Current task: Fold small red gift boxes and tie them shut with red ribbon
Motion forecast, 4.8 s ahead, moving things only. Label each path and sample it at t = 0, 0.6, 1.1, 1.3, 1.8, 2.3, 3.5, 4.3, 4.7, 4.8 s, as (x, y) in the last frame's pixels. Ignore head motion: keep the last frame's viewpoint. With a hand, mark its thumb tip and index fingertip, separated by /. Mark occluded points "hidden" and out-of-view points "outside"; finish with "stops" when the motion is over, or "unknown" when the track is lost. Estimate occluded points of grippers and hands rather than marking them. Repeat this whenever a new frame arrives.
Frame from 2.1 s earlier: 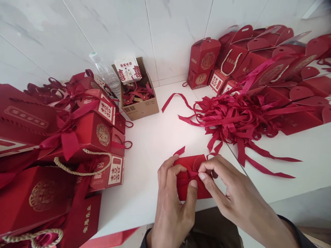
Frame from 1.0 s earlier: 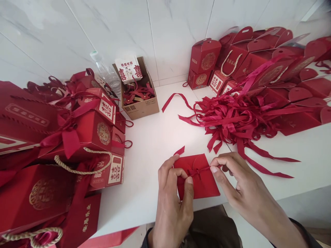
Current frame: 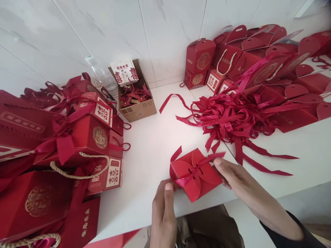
small red gift box: (197, 175) (198, 176) (195, 173) (194, 173) (201, 177) (195, 174) (197, 173) (197, 174) (194, 161) (193, 160)
red satin ribbon: (194, 170) (194, 173) (192, 168) (190, 166) (194, 108) (192, 168) (198, 163) (193, 170) (186, 148) (183, 144)
left hand: (165, 181)/(175, 189) (165, 165)/(169, 172) (163, 167)/(165, 165) (165, 166)/(164, 152) (188, 112)/(173, 94) (170, 164)/(160, 147) (188, 169)/(189, 158) (169, 174)/(172, 198) (174, 157)/(176, 154) (177, 153)/(178, 153)
right hand: (215, 159)/(225, 179) (206, 152)/(202, 152) (216, 154)/(215, 156) (218, 149)/(218, 141) (205, 127)/(190, 114) (217, 145)/(213, 135) (208, 162)/(207, 164) (209, 152)/(204, 158) (201, 142)/(195, 138) (197, 145)/(194, 142)

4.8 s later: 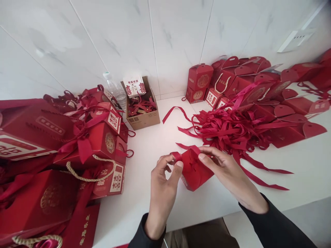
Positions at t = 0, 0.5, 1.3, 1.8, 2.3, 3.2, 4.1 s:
small red gift box: (195, 169) (190, 184) (185, 199) stops
red satin ribbon: (186, 154) (182, 158) (184, 188) (184, 185) (185, 176) (185, 186) (187, 174)
left hand: (180, 161)/(181, 161) (174, 160)/(176, 159) (166, 169)/(165, 169) (165, 167)/(174, 165) (171, 176)/(181, 171) (174, 174)/(178, 188) (181, 178)/(180, 180)
right hand: (199, 155)/(195, 152) (195, 170)/(194, 174) (202, 169)/(204, 175) (201, 168)/(200, 172) (195, 168)/(195, 172) (195, 168)/(195, 168) (195, 172)/(199, 178)

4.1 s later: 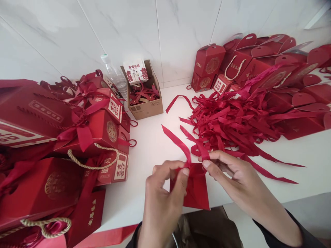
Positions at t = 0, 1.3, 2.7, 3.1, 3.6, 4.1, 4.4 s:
red satin ribbon: (192, 163) (190, 165) (186, 172) (185, 172) (186, 181) (182, 175) (184, 175)
left hand: (186, 167)/(185, 168) (176, 159)/(176, 157) (178, 162)/(186, 165) (189, 171)/(193, 171) (189, 180)/(189, 179) (181, 176)/(190, 174) (179, 175)/(188, 176)
right hand: (201, 161)/(204, 167) (204, 165)/(205, 174) (200, 177)/(201, 182) (196, 175)/(193, 175) (201, 190)/(198, 196) (193, 176)/(191, 185) (193, 172)/(186, 176)

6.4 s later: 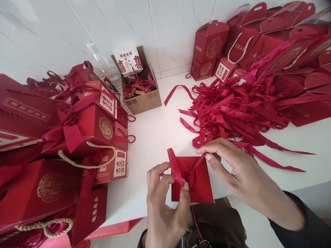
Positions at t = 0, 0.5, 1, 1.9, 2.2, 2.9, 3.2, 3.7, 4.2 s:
left hand: (179, 183)/(185, 184) (189, 180)/(192, 173) (172, 176)/(182, 173) (176, 179)/(178, 169) (176, 178)/(175, 169) (182, 180)/(181, 170) (181, 179)/(181, 172) (180, 178)/(182, 172) (179, 177)/(182, 172)
right hand: (209, 155)/(199, 155) (205, 160)/(200, 155) (205, 156)/(200, 155) (195, 204)/(195, 213) (228, 236)/(205, 226) (193, 160)/(195, 164) (194, 161)/(192, 157) (197, 163)/(197, 166) (196, 164)/(200, 162)

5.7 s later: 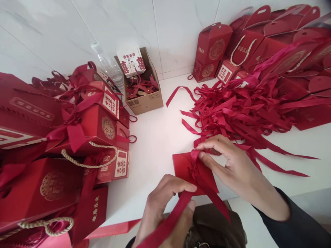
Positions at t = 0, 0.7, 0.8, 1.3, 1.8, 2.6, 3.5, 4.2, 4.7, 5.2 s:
red satin ribbon: (194, 175) (194, 170) (193, 169) (192, 171) (196, 173) (195, 174) (190, 161) (198, 165) (194, 168) (196, 160)
left hand: (192, 198)/(198, 193) (178, 148)/(183, 154) (178, 151)/(179, 151) (157, 158)/(166, 150) (167, 146)/(180, 161) (194, 160)/(202, 167) (179, 157)/(178, 144) (185, 158)/(181, 152) (175, 170)/(180, 170) (188, 163)/(182, 150)
right hand: (200, 151)/(196, 149) (206, 162)/(202, 162) (206, 159)/(203, 159) (208, 160)/(206, 162) (207, 169)/(202, 169) (205, 155)/(200, 152) (254, 146)/(238, 117) (209, 158)/(208, 160) (213, 162)/(214, 166) (207, 158)/(206, 160)

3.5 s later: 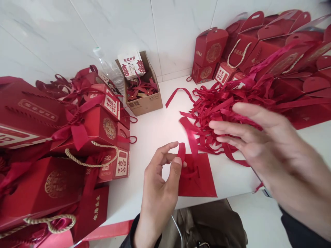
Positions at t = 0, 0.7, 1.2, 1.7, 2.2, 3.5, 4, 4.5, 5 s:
red satin ribbon: (188, 160) (197, 164) (193, 167) (194, 159) (191, 167) (189, 161) (190, 158) (193, 159) (189, 160)
left hand: (177, 156)/(177, 144) (184, 158)/(180, 152) (174, 169)/(179, 169) (186, 162)/(181, 150) (171, 160)/(168, 167) (180, 159)/(185, 159) (187, 161)/(189, 163) (190, 163)/(187, 155) (179, 157)/(183, 159)
right hand: (246, 143)/(232, 116) (206, 157)/(206, 160) (211, 160)/(212, 165) (205, 157)/(204, 159) (204, 158)/(204, 159) (203, 162)/(199, 157) (199, 160)/(193, 154) (200, 163)/(195, 159) (207, 163)/(202, 164)

